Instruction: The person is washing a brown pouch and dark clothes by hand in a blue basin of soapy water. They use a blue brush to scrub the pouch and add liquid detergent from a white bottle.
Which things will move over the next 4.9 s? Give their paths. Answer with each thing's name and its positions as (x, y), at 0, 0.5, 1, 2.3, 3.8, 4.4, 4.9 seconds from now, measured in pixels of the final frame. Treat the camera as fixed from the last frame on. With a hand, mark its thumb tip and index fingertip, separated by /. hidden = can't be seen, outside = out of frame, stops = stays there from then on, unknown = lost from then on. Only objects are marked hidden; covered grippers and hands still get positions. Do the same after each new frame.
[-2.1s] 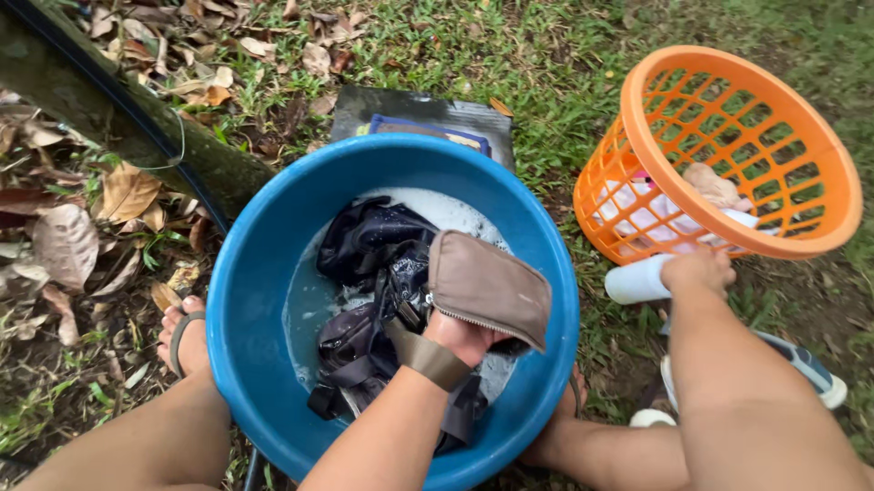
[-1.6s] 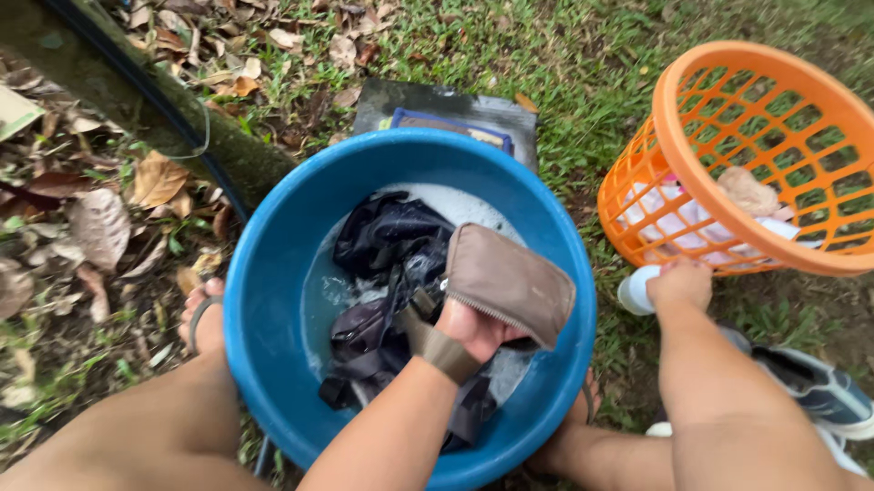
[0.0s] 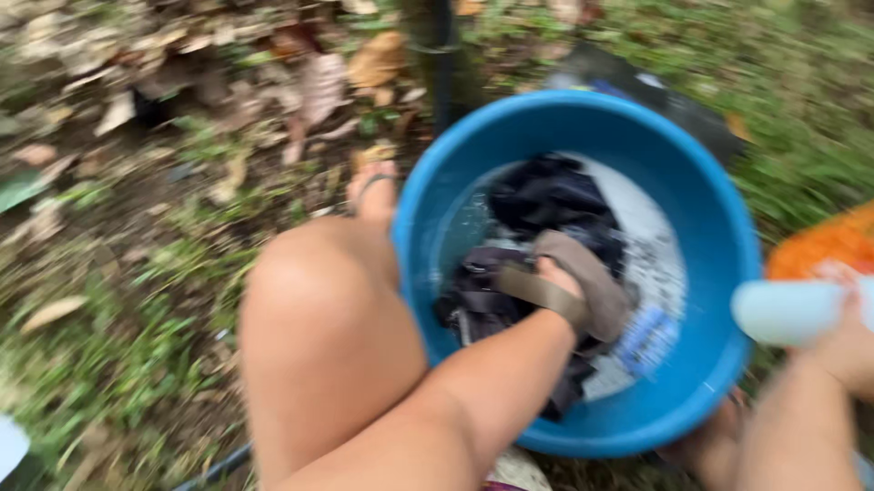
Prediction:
brown zippered pouch with strap: (587, 284) (579, 265) (575, 209) (648, 236) (629, 234) (629, 235) (593, 288)
white detergent bottle: hidden hidden (626, 244) (856, 272) outside outside (864, 282)
left hand: (543, 253)/(556, 250) (546, 226)/(558, 220) (582, 217)/(592, 207) (551, 206)/(650, 206) (557, 243)/(625, 187) (555, 241)/(623, 188) (558, 286)/(581, 271)

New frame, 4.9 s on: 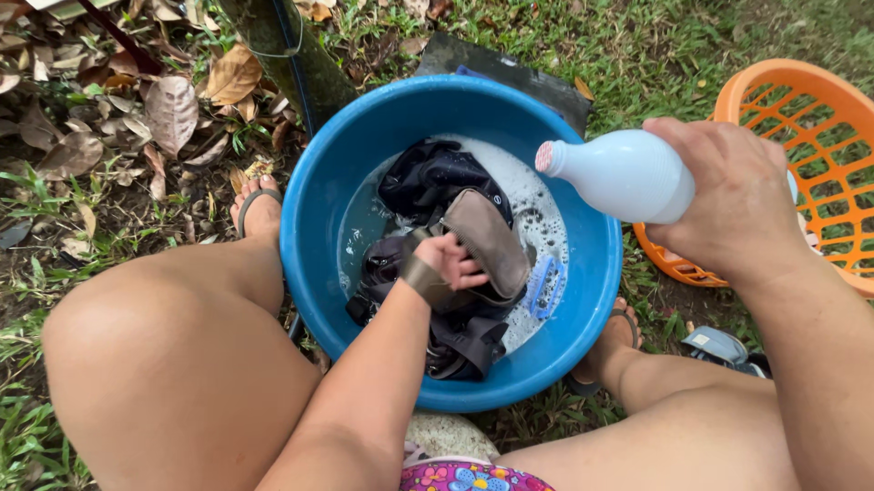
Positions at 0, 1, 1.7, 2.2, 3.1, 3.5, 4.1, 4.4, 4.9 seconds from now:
brown zippered pouch with strap: (488, 243) (488, 244) (468, 232) (436, 197) (462, 211) stops
white detergent bottle: (655, 177) (686, 198) (628, 222) (584, 203) (602, 257) (595, 262) (590, 265) (594, 265) (610, 264)
left hand: (456, 247)/(475, 230) (449, 257)/(467, 234) (431, 224)/(426, 214) (401, 194)/(431, 183) (443, 184)/(483, 174) (439, 186)/(471, 172) (438, 186)/(471, 173) (429, 182)/(467, 170) (424, 184)/(459, 173)
right hand: (651, 217)/(652, 128) (684, 247)/(683, 160) (655, 241)/(603, 181) (616, 194)/(564, 182) (598, 218)/(562, 216) (585, 226)/(549, 222) (577, 229)/(541, 224) (582, 229)/(551, 225) (602, 224)/(570, 221)

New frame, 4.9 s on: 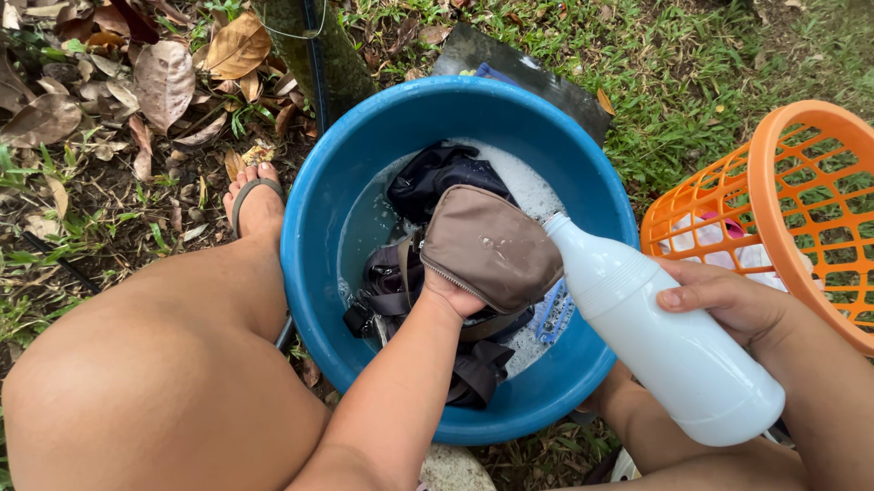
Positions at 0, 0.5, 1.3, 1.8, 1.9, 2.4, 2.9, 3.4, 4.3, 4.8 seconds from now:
brown zippered pouch with strap: (490, 248) (525, 286) (515, 280) (512, 277) (519, 284) (533, 292) (519, 263) (502, 244) (515, 252) (514, 214)
white detergent bottle: (662, 336) (665, 333) (650, 346) (648, 352) (647, 352) (660, 331) (684, 296) (744, 270) (666, 304) (677, 321)
left hand: (459, 214)/(500, 207) (506, 239)/(549, 244) (505, 231)/(545, 240) (509, 228)/(544, 240) (519, 230)/(550, 242) (527, 235)/(575, 250) (491, 220)/(535, 227) (481, 214)/(511, 212) (498, 197)/(522, 198) (531, 179)/(551, 179)
right hand: (665, 297)/(613, 274) (668, 296)/(616, 273) (655, 313)/(595, 287) (653, 318)/(582, 286) (653, 317)/(584, 285) (666, 294)/(614, 275) (717, 287)/(660, 260) (732, 275)/(766, 243) (643, 301)/(685, 328) (675, 256)/(704, 254)

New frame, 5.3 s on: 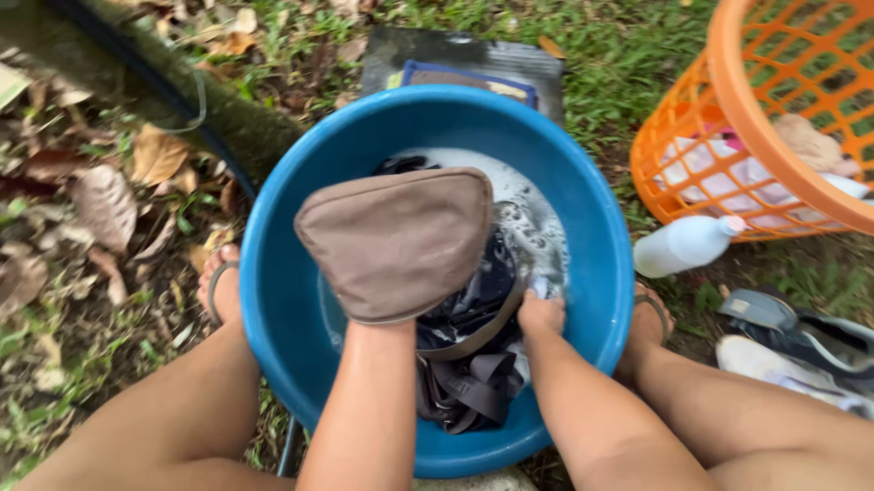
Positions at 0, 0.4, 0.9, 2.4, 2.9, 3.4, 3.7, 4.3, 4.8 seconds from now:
brown zippered pouch with strap: (396, 243) (418, 261) (420, 309) (408, 306) (389, 299) (418, 305) (427, 304) (402, 295) (409, 272)
blue scrub brush: (544, 285) (530, 343) (541, 292) (490, 332) (508, 330) (478, 325) (463, 309) (430, 333) (515, 309)
left hand: (360, 209)/(389, 195) (382, 218)/(414, 207) (395, 235)/(437, 221) (382, 235)/(418, 232) (368, 241)/(399, 246) (472, 268)/(480, 281) (448, 265)/(474, 285) (393, 233)/(448, 247) (395, 247)/(438, 253)
right hand: (530, 291)/(558, 298) (520, 324)/(530, 332) (526, 264)/(536, 264) (463, 319)/(492, 323) (497, 300)/(506, 310) (483, 266)/(469, 267) (462, 293)/(469, 296) (439, 320)/(458, 316) (489, 301)/(508, 296)

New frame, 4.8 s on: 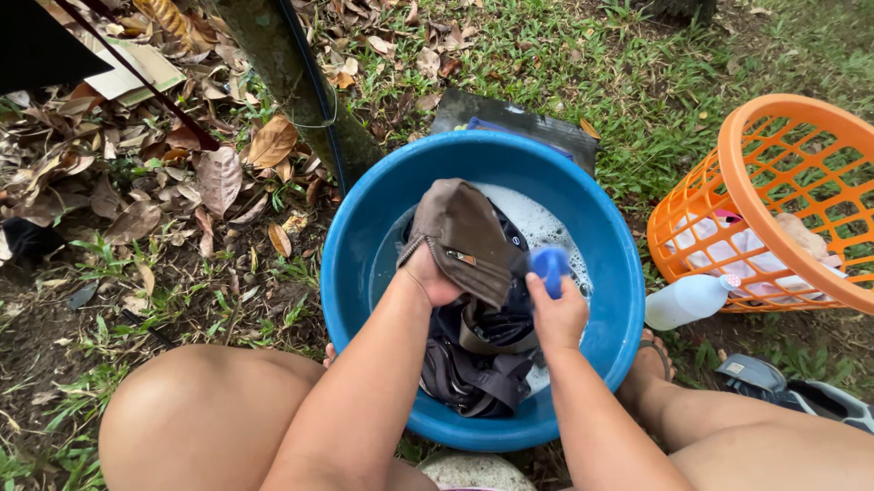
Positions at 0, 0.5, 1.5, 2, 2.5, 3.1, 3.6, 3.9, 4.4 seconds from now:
brown zippered pouch with strap: (463, 240) (488, 277) (487, 288) (485, 291) (478, 274) (477, 268) (480, 272) (473, 261) (480, 271)
blue scrub brush: (549, 269) (522, 287) (526, 309) (543, 323) (550, 325) (536, 340) (528, 313) stops
left hand: (456, 218)/(489, 229) (484, 253)/(498, 266) (476, 292)/(468, 272) (478, 287)/(474, 277) (471, 285)/(467, 262) (487, 275)/(483, 258) (480, 273)/(486, 261) (474, 263)/(474, 269) (475, 273)/(475, 265)
right hand: (521, 279)/(536, 280) (505, 302)/(517, 287) (515, 301)/(528, 293) (552, 316)/(551, 313) (580, 319)/(563, 311) (560, 306)/(557, 305) (514, 243)/(498, 252) (459, 255)/(458, 271) (470, 283)/(466, 289)

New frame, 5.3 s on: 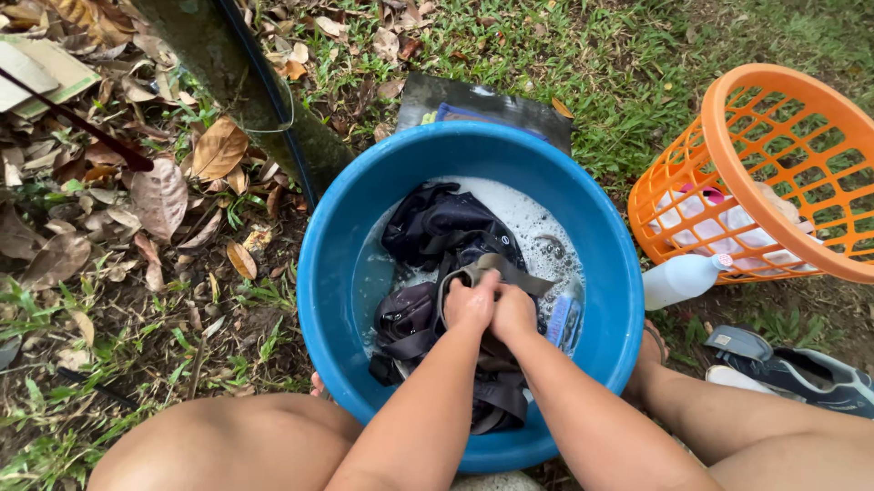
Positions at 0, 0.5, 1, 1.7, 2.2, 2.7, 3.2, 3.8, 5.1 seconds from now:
brown zippered pouch with strap: (485, 284) (505, 302) (506, 299) (537, 283) (516, 305) (529, 306) (532, 293) (526, 288) (521, 291)
left hand: (488, 272)/(458, 281) (483, 274)/(469, 269) (470, 280)/(475, 271) (524, 306)/(516, 283) (518, 271)/(523, 274) (504, 279)/(498, 272) (488, 263)/(506, 269) (478, 249)/(479, 253) (499, 268)/(500, 269)
right hand: (485, 298)/(491, 287) (523, 280)/(520, 289) (534, 302)/(525, 287) (544, 283)/(528, 270) (541, 296)/(571, 271) (559, 287)/(539, 284) (574, 263)/(545, 266) (565, 284)/(551, 260) (566, 269)/(539, 281)

